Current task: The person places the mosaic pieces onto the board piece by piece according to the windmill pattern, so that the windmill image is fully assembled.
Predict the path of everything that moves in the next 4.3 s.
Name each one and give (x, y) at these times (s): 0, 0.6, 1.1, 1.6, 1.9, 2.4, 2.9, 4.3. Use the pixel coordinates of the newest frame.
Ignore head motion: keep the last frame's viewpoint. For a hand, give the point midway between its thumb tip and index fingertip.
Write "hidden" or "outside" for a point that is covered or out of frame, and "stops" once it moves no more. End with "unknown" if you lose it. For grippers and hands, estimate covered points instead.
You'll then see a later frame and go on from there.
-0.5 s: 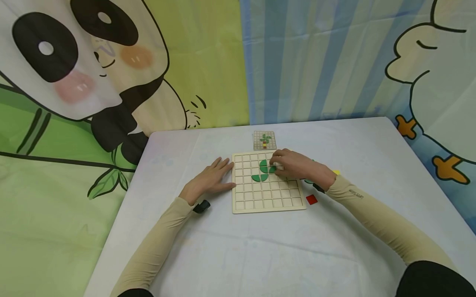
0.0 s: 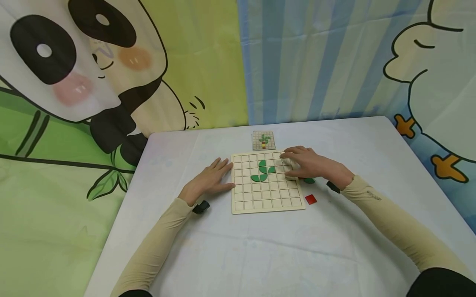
green quarter-circle mosaic piece: (309, 181) (309, 181) (309, 179) (310, 177) (310, 177) (309, 176) (296, 170) (282, 171)
right hand: (282, 166) (311, 166) (309, 182) (311, 181) (308, 180) (307, 178) (295, 173) (283, 172)

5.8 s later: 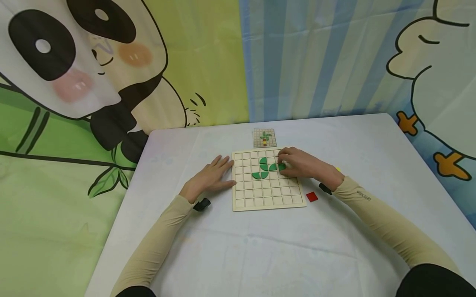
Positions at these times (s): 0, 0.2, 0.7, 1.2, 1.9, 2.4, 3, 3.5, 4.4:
right hand: (278, 170) (278, 170) (279, 170) (280, 170) (277, 172) (279, 169) (283, 169) (282, 168) (311, 161)

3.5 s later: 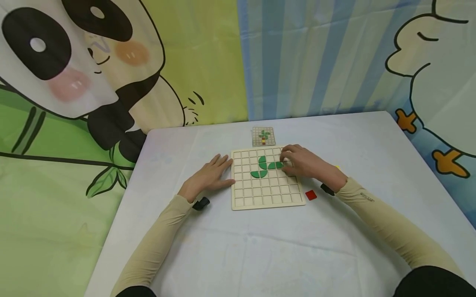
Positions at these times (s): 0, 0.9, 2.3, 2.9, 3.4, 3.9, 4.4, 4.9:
right hand: (281, 166) (310, 160) (318, 160) (316, 159) (317, 160) (313, 157) stops

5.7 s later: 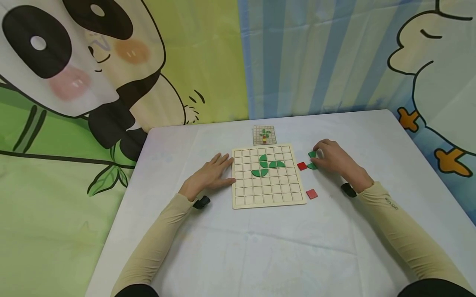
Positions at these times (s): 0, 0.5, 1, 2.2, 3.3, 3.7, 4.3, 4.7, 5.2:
green quarter-circle mosaic piece: (312, 154) (292, 163) (275, 174) stops
green quarter-circle mosaic piece: (312, 166) (312, 166) (312, 166) (312, 166) (315, 161) (316, 161) (316, 161) (301, 165) (277, 181)
right hand: (312, 157) (290, 165) (273, 175) (304, 159) (313, 163) (316, 163) (317, 164) (301, 169) (276, 184)

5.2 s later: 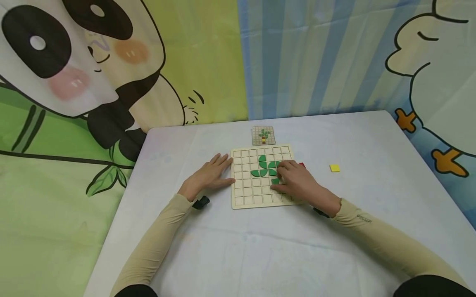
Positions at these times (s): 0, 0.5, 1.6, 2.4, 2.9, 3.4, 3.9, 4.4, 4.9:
red square mosaic piece: (303, 165) (303, 165) (303, 165) (303, 165) (303, 165) (301, 166) (299, 165) (279, 171) (265, 181)
right hand: (275, 184) (275, 182) (274, 180) (291, 172) (301, 169) (302, 169) (299, 168) (278, 174) (264, 182)

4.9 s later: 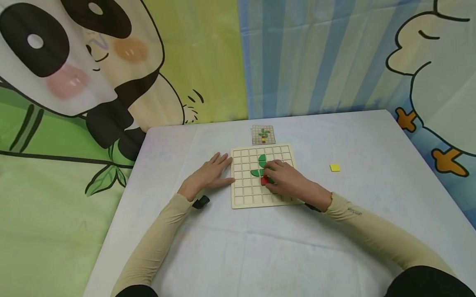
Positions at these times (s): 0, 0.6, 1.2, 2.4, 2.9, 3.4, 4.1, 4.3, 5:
right hand: (263, 182) (260, 186) (262, 186) (278, 176) (293, 174) (320, 170) (336, 170) (336, 170) (328, 171)

